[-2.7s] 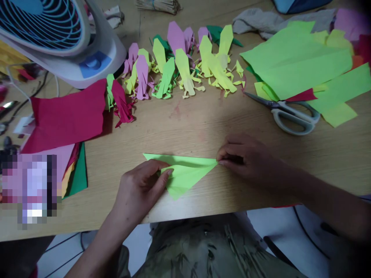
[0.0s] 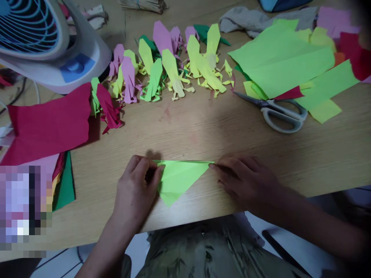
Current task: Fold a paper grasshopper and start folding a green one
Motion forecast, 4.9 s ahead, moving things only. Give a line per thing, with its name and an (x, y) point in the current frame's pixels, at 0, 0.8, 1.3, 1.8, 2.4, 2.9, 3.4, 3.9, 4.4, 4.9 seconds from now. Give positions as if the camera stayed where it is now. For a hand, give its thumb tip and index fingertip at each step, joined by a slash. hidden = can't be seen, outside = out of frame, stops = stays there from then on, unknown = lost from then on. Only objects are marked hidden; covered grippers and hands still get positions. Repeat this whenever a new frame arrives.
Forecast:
left hand: (160, 167)/(156, 171) (182, 176)/(189, 162) (200, 167)/(200, 172) (204, 163)/(215, 162) (207, 162)/(218, 163) (197, 158)/(217, 159) (198, 157)/(211, 159) (197, 157)/(211, 159) (198, 157)/(209, 161) (198, 156)/(217, 159)
right hand: (226, 183)/(209, 171) (227, 184)/(213, 173) (225, 184)/(211, 172) (233, 175)/(219, 162) (236, 175)/(218, 163) (236, 175)/(217, 161) (234, 176)/(215, 162) (235, 176)/(215, 160) (230, 175)/(216, 159) (233, 171)/(219, 162)

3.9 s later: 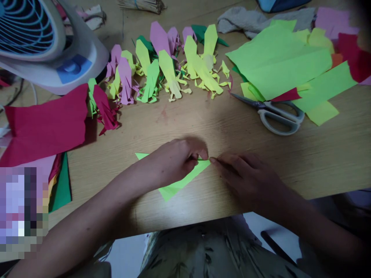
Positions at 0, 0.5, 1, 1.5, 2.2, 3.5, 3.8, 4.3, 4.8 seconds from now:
left hand: (193, 160)/(207, 161) (194, 160)/(205, 163) (194, 158)/(213, 161) (195, 158)/(212, 162) (195, 158)/(208, 160) (179, 157)/(175, 161) (178, 155)/(175, 159) (180, 157)/(182, 158) (179, 177)/(204, 163)

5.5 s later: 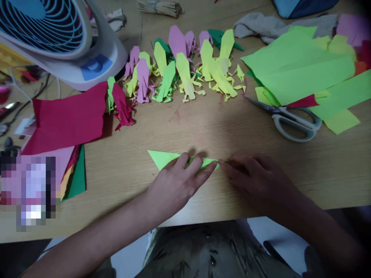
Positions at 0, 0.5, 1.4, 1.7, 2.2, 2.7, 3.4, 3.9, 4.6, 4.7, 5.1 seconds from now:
left hand: (192, 175)/(215, 162) (195, 183)/(211, 164) (195, 183)/(209, 163) (195, 183)/(207, 163) (196, 181)/(208, 162) (196, 183)/(208, 163) (197, 195)/(195, 166) (198, 204)/(191, 165) (202, 206)/(197, 167) (202, 206)/(196, 167) (199, 207)/(192, 169)
right hand: (235, 178)/(222, 164) (234, 181)/(220, 166) (236, 182)/(219, 169) (234, 182)/(219, 167) (224, 182)/(214, 165) (215, 181)/(210, 165) (217, 183)/(213, 166) (214, 183)/(211, 165) (199, 186)/(198, 171) (198, 185)/(196, 170) (196, 178)/(190, 161)

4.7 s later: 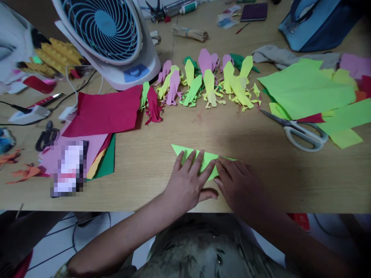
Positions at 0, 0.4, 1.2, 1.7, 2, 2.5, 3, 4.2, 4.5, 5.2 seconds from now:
left hand: (218, 198)/(214, 162) (215, 197)/(210, 164) (198, 196)/(189, 167) (218, 199)/(210, 158) (216, 196)/(209, 159) (215, 192)/(204, 156) (208, 178)/(197, 154) (212, 176)/(212, 154) (213, 179)/(213, 154) (199, 172)/(198, 151)
right hand: (215, 178)/(214, 165) (213, 172)/(209, 157) (214, 173)/(210, 156) (216, 173)/(211, 157) (234, 175)/(234, 158) (218, 183)/(218, 158) (226, 179)/(230, 154) (214, 170)/(209, 151) (216, 169)/(211, 149) (222, 166)/(223, 145)

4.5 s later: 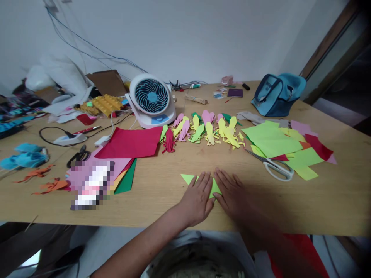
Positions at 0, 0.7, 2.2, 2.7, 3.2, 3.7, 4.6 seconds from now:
light green paper triangle: (205, 186) (207, 188) (191, 149) (198, 150) (197, 149) (194, 148) (197, 156)
left hand: (215, 200)/(214, 179) (203, 194)/(202, 176) (193, 155)/(193, 151) (198, 159)/(196, 158) (198, 158)/(195, 158) (195, 156)/(193, 156) (197, 159)/(189, 142)
right hand: (216, 192)/(212, 175) (221, 190)/(221, 173) (199, 159)/(199, 154) (203, 158)/(205, 157) (201, 161)/(204, 159) (201, 161)/(204, 160) (216, 161)/(212, 159)

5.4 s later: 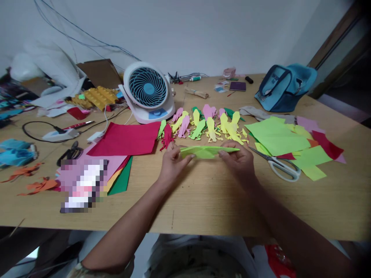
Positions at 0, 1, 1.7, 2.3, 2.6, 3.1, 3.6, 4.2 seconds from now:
light green paper triangle: (206, 152) (196, 150) (204, 158) (204, 161) (204, 162) (202, 162) (201, 161) (198, 165)
left hand: (195, 155)/(191, 152) (198, 156)/(194, 152) (201, 167)/(198, 162) (203, 162)/(199, 163) (202, 161)/(195, 164) (200, 161)/(193, 163) (198, 157)/(194, 154) (192, 157)/(194, 158)
right hand: (219, 150)/(222, 151) (202, 163)/(206, 165) (206, 157)/(204, 159) (208, 160)/(208, 149) (206, 162)/(208, 157) (209, 162)/(212, 162) (212, 158)/(209, 154) (214, 156)/(208, 155)

